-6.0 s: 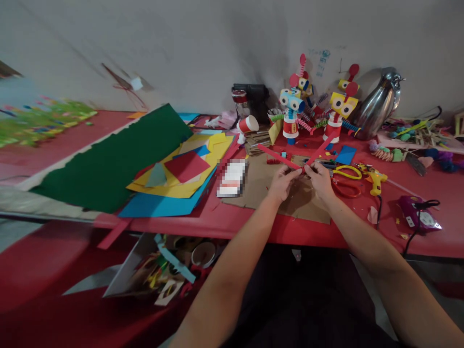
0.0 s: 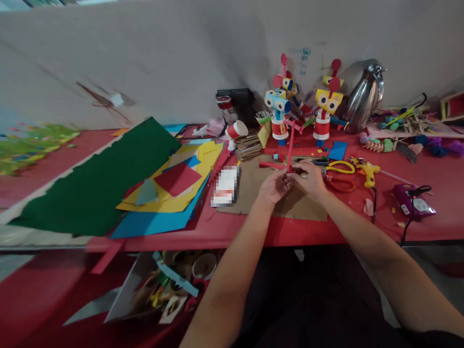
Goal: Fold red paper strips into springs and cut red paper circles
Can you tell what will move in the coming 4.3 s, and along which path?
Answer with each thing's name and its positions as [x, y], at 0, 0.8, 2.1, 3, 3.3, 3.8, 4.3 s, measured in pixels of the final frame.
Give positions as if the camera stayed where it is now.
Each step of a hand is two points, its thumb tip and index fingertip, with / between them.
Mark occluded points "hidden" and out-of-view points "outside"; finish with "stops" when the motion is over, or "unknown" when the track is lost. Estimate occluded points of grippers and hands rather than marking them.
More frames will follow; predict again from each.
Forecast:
right hand: [286, 174]/[287, 170] [290, 169]/[286, 169] [292, 166]/[292, 167] [289, 168]/[291, 169] [291, 168]/[291, 170] [290, 171]/[290, 167] [291, 166]/[294, 171]

